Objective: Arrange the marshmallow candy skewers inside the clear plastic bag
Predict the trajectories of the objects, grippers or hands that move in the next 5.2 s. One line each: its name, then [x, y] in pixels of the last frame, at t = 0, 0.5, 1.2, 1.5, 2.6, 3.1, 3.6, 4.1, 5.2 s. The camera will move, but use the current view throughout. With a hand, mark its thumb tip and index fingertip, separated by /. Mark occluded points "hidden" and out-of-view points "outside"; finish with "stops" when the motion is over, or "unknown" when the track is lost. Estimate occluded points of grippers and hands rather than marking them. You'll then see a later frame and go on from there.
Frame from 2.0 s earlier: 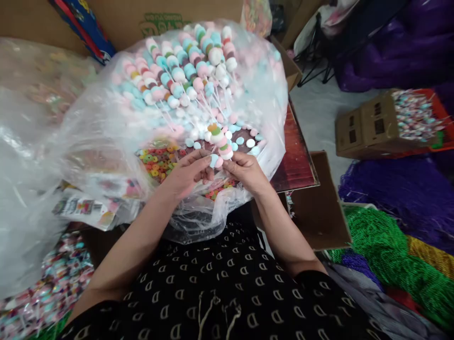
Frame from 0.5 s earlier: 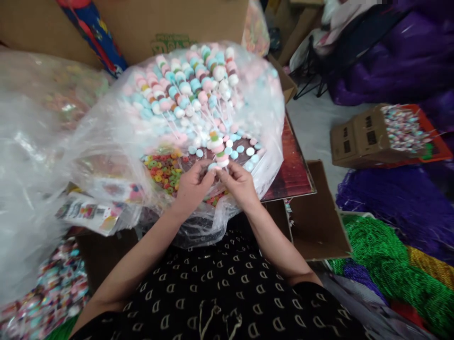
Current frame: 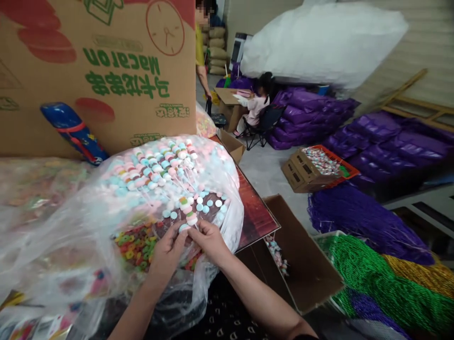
pastel marshmallow candy skewer: [189, 212] [189, 212] [183, 234] [183, 237] [173, 233] [163, 228] [166, 229] [162, 231] [163, 237]
light blue marshmallow piece: [183, 228] [170, 220] [170, 220] [172, 221] hidden hidden hidden hidden hidden
left hand: [186, 228]/[187, 223] [170, 220]/[172, 217] [170, 222]/[172, 215] [170, 226]/[173, 216] [164, 209]/[164, 218] [156, 200]/[158, 202] [165, 205]/[165, 211] [166, 222]/[158, 214] [163, 211]/[160, 220]
right hand: [186, 228]/[188, 232] [190, 229]/[195, 245] [193, 246]/[194, 259] [191, 249]/[195, 264] [178, 248]/[182, 264] [176, 253]/[178, 266] [175, 256]/[180, 269] [171, 256]/[179, 267] [170, 257]/[182, 268]

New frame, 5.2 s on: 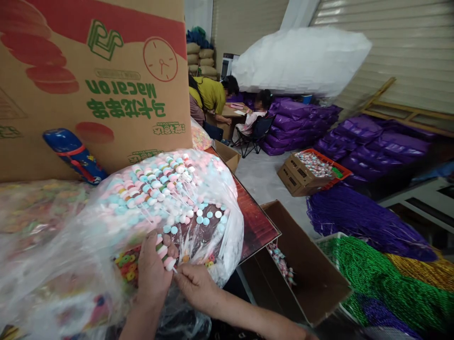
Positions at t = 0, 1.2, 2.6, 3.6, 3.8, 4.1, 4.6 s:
pastel marshmallow candy skewer: [165, 255] [167, 259] [158, 251] [223, 179] [249, 166] [254, 161] [218, 195]
light blue marshmallow piece: hidden [161, 239] [148, 235] [217, 163] [247, 152] [251, 148] [214, 182]
left hand: [164, 229]/[161, 238] [165, 228]/[165, 231] [153, 231]/[154, 232] unknown
right hand: [172, 276]/[185, 287] [171, 278]/[185, 289] [173, 274]/[180, 285] [229, 199]/[224, 205] [250, 186]/[245, 189] [256, 178]/[253, 182] [222, 214]/[218, 222]

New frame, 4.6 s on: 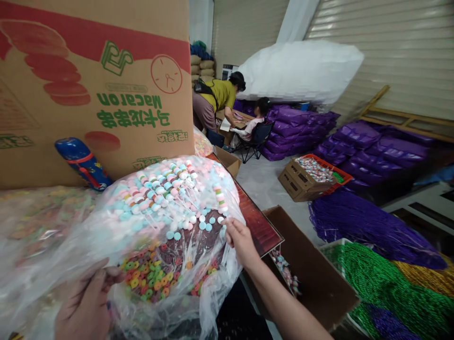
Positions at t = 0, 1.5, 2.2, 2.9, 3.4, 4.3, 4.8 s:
pastel marshmallow candy skewer: [221, 200] [207, 216] stops
left hand: [115, 273]/[107, 266] [110, 288]/[107, 273] [110, 290]/[109, 273] [113, 284]/[110, 272] [110, 279]/[112, 271] [114, 277]/[115, 271] [127, 273]/[124, 270]
right hand: [225, 219]/[221, 227] [212, 234]/[209, 243] [211, 234]/[207, 243] stops

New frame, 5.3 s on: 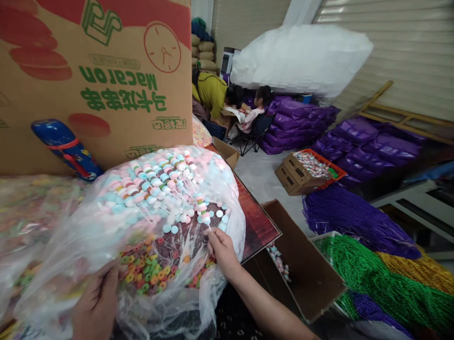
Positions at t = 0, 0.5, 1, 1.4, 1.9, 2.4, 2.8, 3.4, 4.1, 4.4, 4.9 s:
pastel marshmallow candy skewer: [203, 211] [203, 212] [202, 211] [203, 212] [202, 212] [203, 213] [202, 213] [198, 214] [175, 247] [168, 253] [156, 248]
light blue marshmallow piece: hidden hidden hidden hidden hidden hidden hidden hidden [155, 231] [145, 234] [145, 234]
left hand: [120, 270]/[119, 264] [120, 272]/[118, 266] [120, 271]/[119, 265] [120, 271]/[119, 264] [120, 271]/[118, 266] [121, 272]/[119, 265] [122, 269]/[120, 266] [131, 261]/[132, 254] [169, 218]/[165, 217] [161, 221]/[155, 222] [136, 220]/[153, 228]
right hand: [209, 230]/[203, 238] [207, 230]/[203, 237] [207, 230]/[203, 238] [207, 230]/[202, 236] [208, 229]/[202, 237] [208, 229]/[202, 237] [207, 230]/[201, 236] [205, 236]/[199, 235] [191, 265]/[178, 263] [181, 272]/[166, 273] [177, 269]/[168, 267]

